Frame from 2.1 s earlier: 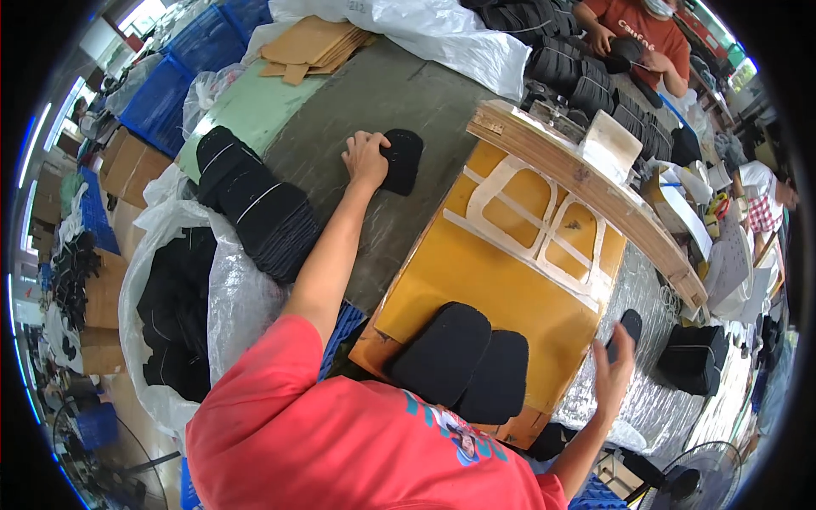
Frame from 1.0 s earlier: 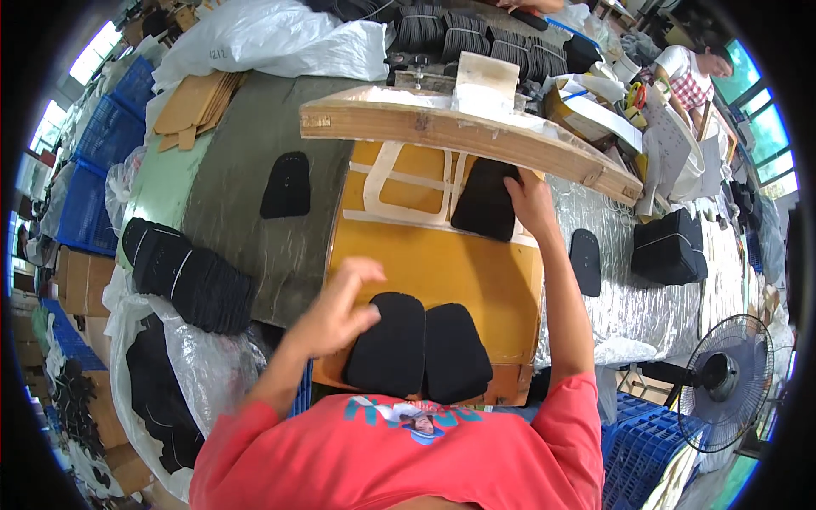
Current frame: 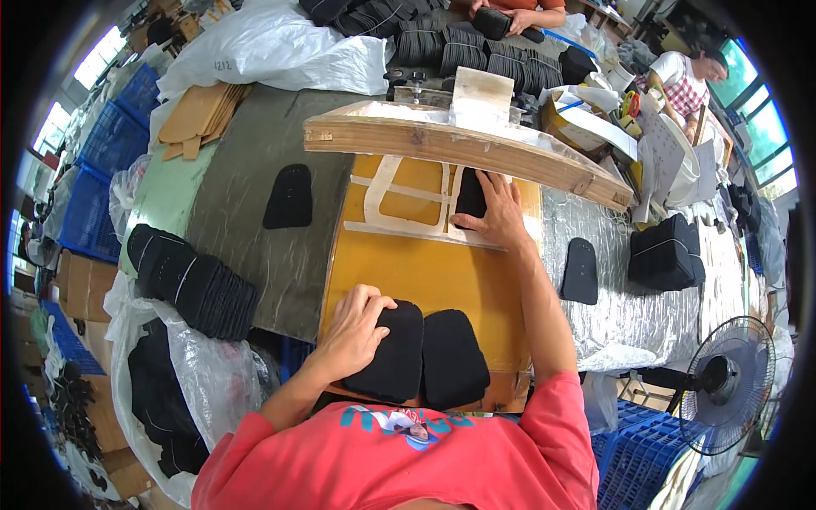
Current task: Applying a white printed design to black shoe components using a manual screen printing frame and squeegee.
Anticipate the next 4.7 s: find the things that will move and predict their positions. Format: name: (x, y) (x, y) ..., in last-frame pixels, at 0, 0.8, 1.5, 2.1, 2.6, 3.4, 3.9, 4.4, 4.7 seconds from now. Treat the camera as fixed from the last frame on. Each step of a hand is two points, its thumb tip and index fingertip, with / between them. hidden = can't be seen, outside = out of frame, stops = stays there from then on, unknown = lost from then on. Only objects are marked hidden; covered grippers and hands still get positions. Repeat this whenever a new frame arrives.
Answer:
wooden screen printing frame: (469, 140) (469, 140) (469, 140) (469, 140) (458, 169) (445, 190) (439, 190) stops
wooden squeegee: (482, 98) (482, 98) (482, 98) (482, 98) (482, 98) (496, 190) (434, 140) (443, 136) (470, 141)
black fabric shoe piece: (477, 195) (476, 198) (473, 201) (477, 200) (487, 227) hidden hidden hidden hidden
black fabric shoe piece: (388, 349) (406, 210) (419, 196) (419, 194) (410, 215) hidden hidden hidden hidden
left hand: (384, 332)/(391, 305) (400, 187)/(403, 166) (427, 194)/(423, 162) (422, 194)/(425, 169) (301, 167)/(337, 150) (356, 231)/(355, 223) (355, 231)/(354, 225) (356, 226)/(350, 199) (377, 225)/(373, 222)
right hand: (452, 218)/(480, 171) (454, 217)/(483, 174) (454, 215)/(479, 173) (481, 194)/(491, 177) (579, 188)/(579, 177) (517, 192)/(507, 181) (442, 155)/(450, 150) (455, 147)/(450, 127) (472, 149)/(468, 126)

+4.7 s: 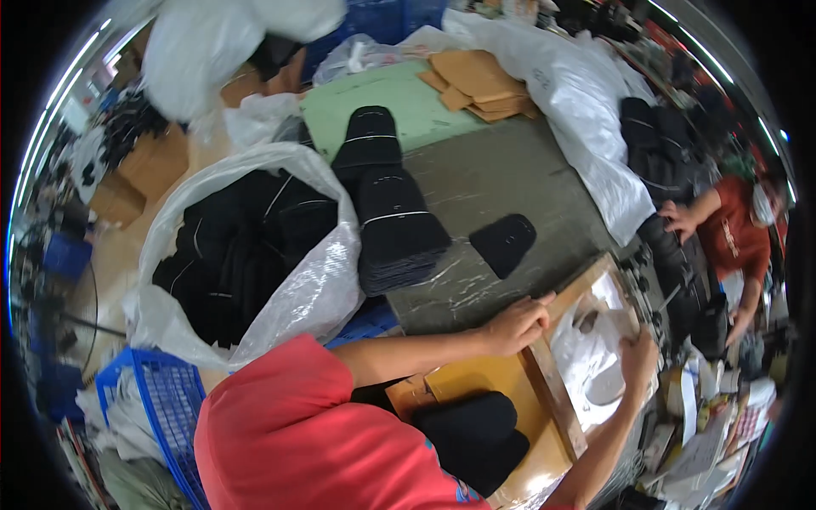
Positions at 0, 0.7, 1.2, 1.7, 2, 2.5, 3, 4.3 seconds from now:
wooden screen printing frame: (597, 351) (601, 347) (603, 340) (601, 337) (607, 347) (604, 350) (605, 355) (643, 345)
wooden squeegee: (634, 337) (629, 280) (627, 276) (627, 284) (617, 292) (620, 308) (641, 347) (667, 326)
left hand: (541, 331)/(540, 326) (526, 324)/(530, 317) (526, 322)/(531, 314) (526, 323)/(531, 316) (531, 325)/(536, 316) (527, 323)/(530, 317) (527, 322)/(529, 317) (570, 307)/(584, 297)
right hand: (628, 340)/(640, 324) (625, 293)/(629, 288) (627, 292)/(628, 286) (627, 297)/(629, 291) (621, 305)/(623, 293) (624, 317)/(625, 308) (637, 356)/(644, 346) (598, 380)/(616, 374)

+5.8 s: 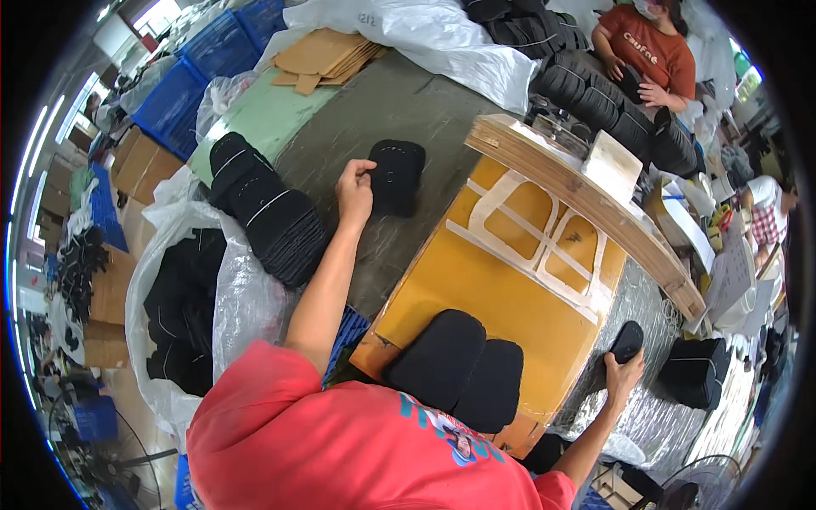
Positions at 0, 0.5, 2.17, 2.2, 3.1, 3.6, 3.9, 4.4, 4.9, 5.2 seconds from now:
black fabric shoe piece: (492, 385) (492, 385) (493, 389) (492, 388) (570, 258) (571, 256) stops
black fabric shoe piece: (437, 357) (437, 357) (437, 357) (437, 357) (436, 360) (442, 359) (475, 262) (526, 227) stops
left hand: (364, 175)/(370, 165) (399, 159)/(399, 149) (437, 350)/(459, 314) (437, 349)/(459, 316) (422, 349)/(448, 332) (416, 343)/(439, 319) (452, 249)/(472, 222) (528, 216)/(541, 190) (531, 225)/(548, 204) (535, 224)/(550, 204)
right hand: (611, 356)/(644, 348) (580, 372)/(606, 354) (508, 377)/(507, 363) (509, 374)/(508, 360) (570, 240)/(588, 225) (541, 247)/(579, 217) (540, 262)/(583, 226) stops

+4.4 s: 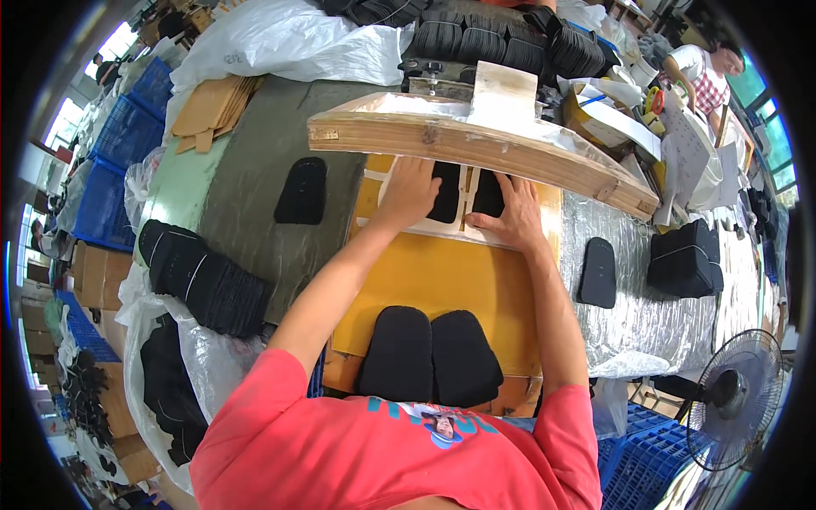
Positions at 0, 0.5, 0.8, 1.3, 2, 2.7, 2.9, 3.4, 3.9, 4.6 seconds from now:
wooden screen printing frame: (485, 138) (485, 138) (485, 138) (485, 138) (454, 187) (437, 181) (432, 188) (440, 184) (455, 154) (483, 134)
wooden squeegee: (504, 93) (504, 93) (504, 93) (504, 93) (504, 93) (418, 143) (467, 204) (504, 206) (497, 89) (497, 89)
black fabric shoe piece: (492, 198) (484, 198) (486, 196) (490, 198) hidden hidden hidden hidden (489, 222) (510, 206)
black fabric shoe piece: (436, 191) (432, 192) (433, 191) (430, 190) hidden hidden hidden hidden (414, 211) (429, 191)
left hand: (435, 179)/(436, 149) (441, 187)/(450, 160) (444, 185)/(451, 158) (429, 171)/(423, 140) (359, 233)/(363, 229) (368, 243)/(366, 234) (363, 245)/(362, 236) (360, 243)/(361, 234) (313, 183)/(326, 155) (410, 176)/(413, 148)
right hand: (466, 221)/(497, 166) (465, 210)/(492, 165) (464, 216)/(491, 168) (492, 194)/(495, 174) (539, 126)/(545, 101) (443, 148)/(440, 137) (499, 199)/(490, 189) (518, 216)/(514, 208) (625, 126)/(621, 111) (513, 192)/(522, 176)

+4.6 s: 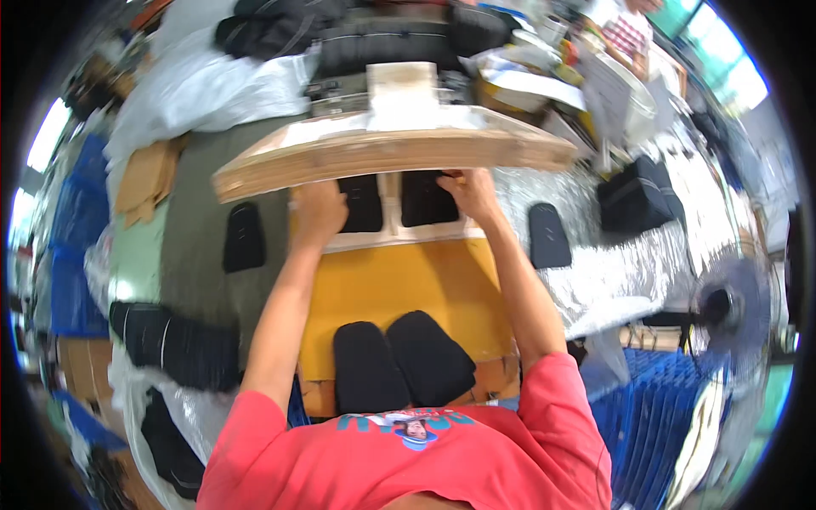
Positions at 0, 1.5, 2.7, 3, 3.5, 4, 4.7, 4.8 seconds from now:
black fabric shoe piece: (428, 198) (533, 237) (541, 234) stops
black fabric shoe piece: (358, 204) (247, 232) (246, 244) stops
black fabric shoe piece: (431, 357) (431, 357) (427, 353) (426, 354) (437, 230) (412, 198) (412, 190) (419, 191)
black fabric shoe piece: (369, 367) (369, 367) (369, 367) (369, 367) (369, 367) (370, 375) (336, 294) (345, 246)
left hand: (338, 194)/(333, 167) (232, 231)/(236, 223) (267, 211)/(252, 197) (266, 212)/(252, 197) (336, 344)/(331, 321) (361, 367)/(355, 334) (319, 286)/(323, 263) (330, 236)/(332, 213)
right hand: (439, 182)/(445, 164) (513, 274)/(517, 247) (431, 340)/(422, 308) (432, 337)/(427, 321) (445, 207)/(451, 193) (405, 188)/(408, 157) (397, 212)/(416, 159) (404, 213)/(425, 160)

